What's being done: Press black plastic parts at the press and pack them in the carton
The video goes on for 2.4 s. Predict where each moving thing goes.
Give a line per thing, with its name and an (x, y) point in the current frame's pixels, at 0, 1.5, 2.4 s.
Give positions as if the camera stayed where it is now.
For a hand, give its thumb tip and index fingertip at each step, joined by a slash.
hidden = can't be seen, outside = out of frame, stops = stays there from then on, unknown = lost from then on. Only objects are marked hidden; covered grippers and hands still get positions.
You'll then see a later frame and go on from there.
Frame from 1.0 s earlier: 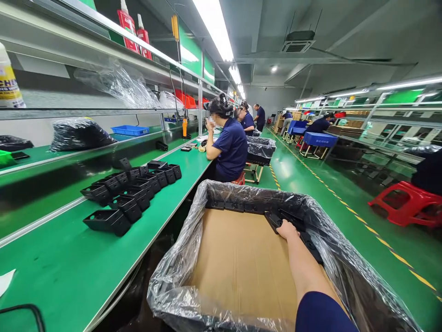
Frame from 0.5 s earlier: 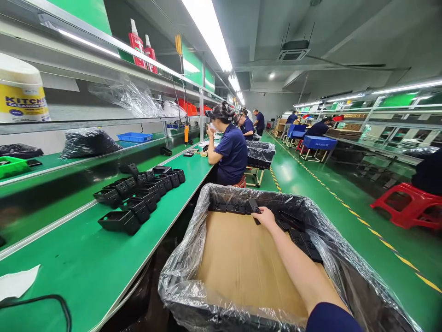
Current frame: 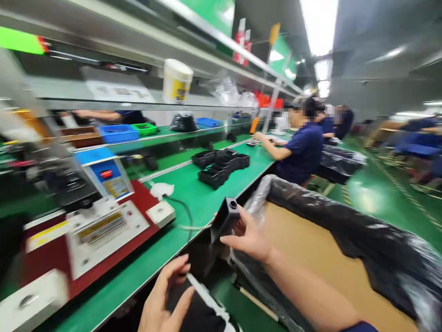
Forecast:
black plastic box housing: (225, 219) (103, 316) (55, 179)
left hand: (189, 285)/(183, 259) outside/(87, 317) (25, 179)/(37, 169)
right hand: (220, 242)/(221, 214) (122, 313)/(128, 262) (70, 180)/(71, 163)

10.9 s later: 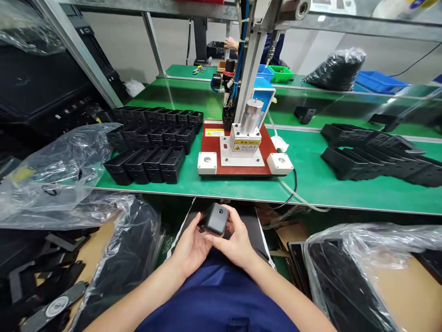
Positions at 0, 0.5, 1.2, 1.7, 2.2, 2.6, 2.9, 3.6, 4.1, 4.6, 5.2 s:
black L-shaped plastic cover: (214, 220) (208, 218) (206, 218) (208, 218) (208, 217) (203, 220) (203, 216) (204, 220) (207, 221) (208, 220) (215, 217)
left hand: (202, 216)/(211, 215) (191, 213)/(192, 210) (194, 219)/(192, 214) (196, 223)/(193, 214) (191, 217)/(193, 213) (196, 223)/(201, 223) (202, 225)/(208, 226) (210, 228)/(210, 236) (203, 224)/(205, 240) (191, 221)/(192, 223) (214, 204)/(209, 198)
right hand: (205, 238)/(216, 209) (215, 236)/(218, 206) (215, 236)/(215, 208) (216, 237)/(216, 208) (214, 232)/(216, 210) (210, 233)/(210, 210) (211, 227)/(212, 207) (211, 224)/(213, 210) (214, 222)/(217, 213) (219, 224)/(219, 215) (237, 214)/(216, 226)

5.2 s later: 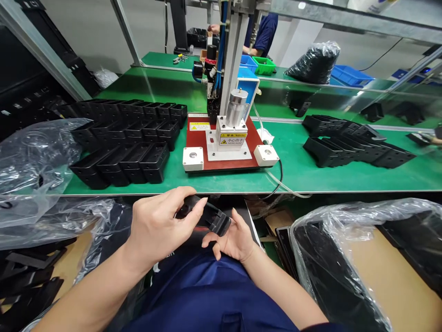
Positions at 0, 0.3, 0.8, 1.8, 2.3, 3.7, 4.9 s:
black L-shaped plastic cover: (204, 214) (213, 220) (210, 223) (217, 226) (218, 225) (225, 232) (211, 219)
left hand: (202, 201)/(196, 195) (222, 197)/(214, 198) (220, 192)/(209, 195) (229, 215)/(216, 213) (233, 214)/(213, 212) (223, 242)/(234, 228) (215, 225)/(218, 220)
right hand: (227, 208)/(206, 222) (218, 213)/(205, 237) (218, 214)/(193, 245) (208, 221)/(216, 241) (208, 223)/(215, 242) (225, 208)/(220, 222) (223, 211)/(213, 198)

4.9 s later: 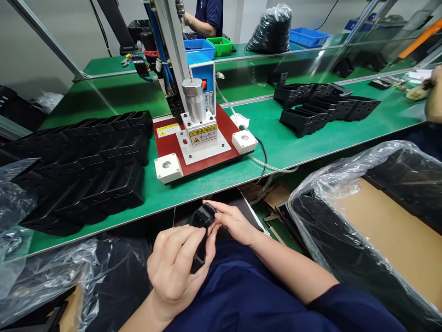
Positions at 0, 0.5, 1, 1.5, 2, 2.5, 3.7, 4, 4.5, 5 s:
black L-shaped plastic cover: (201, 229) (198, 233) (196, 237) (195, 241) (195, 243) (196, 243) (196, 246) (199, 248) (199, 247) (204, 245)
left hand: (205, 234)/(204, 231) (201, 235)/(200, 234) (200, 240)/(198, 241) (197, 242)/(191, 248) (194, 247)/(187, 256) (195, 248)/(189, 257) (193, 248)/(188, 253) (198, 248)/(196, 250) (201, 241)/(197, 238) (206, 242)/(204, 241)
right hand: (213, 215)/(201, 202) (212, 214)/(199, 204) (211, 213)/(201, 206) (212, 219)/(203, 204) (217, 224)/(203, 205) (221, 226)/(205, 205) (214, 222)/(205, 213) (214, 218)/(210, 220) (217, 230)/(207, 222) (219, 217)/(206, 219)

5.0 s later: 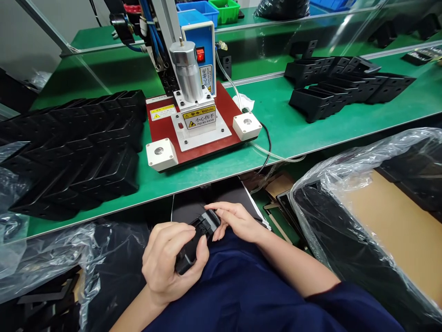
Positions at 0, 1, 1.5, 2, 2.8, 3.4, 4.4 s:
black L-shaped plastic cover: (197, 237) (197, 231) (192, 233) (195, 234) (189, 238) (198, 212) (184, 34)
left hand: (199, 234)/(195, 236) (207, 240)/(207, 244) (198, 240)/(196, 247) (201, 241)/(200, 250) (192, 241)/(187, 257) (196, 228)/(183, 212) (142, 16)/(162, 24)
right hand: (215, 209)/(202, 209) (212, 215)/(210, 220) (223, 207)/(221, 213) (210, 216)/(207, 220) (221, 203)/(221, 202) (216, 180)/(205, 183) (202, 46)/(197, 21)

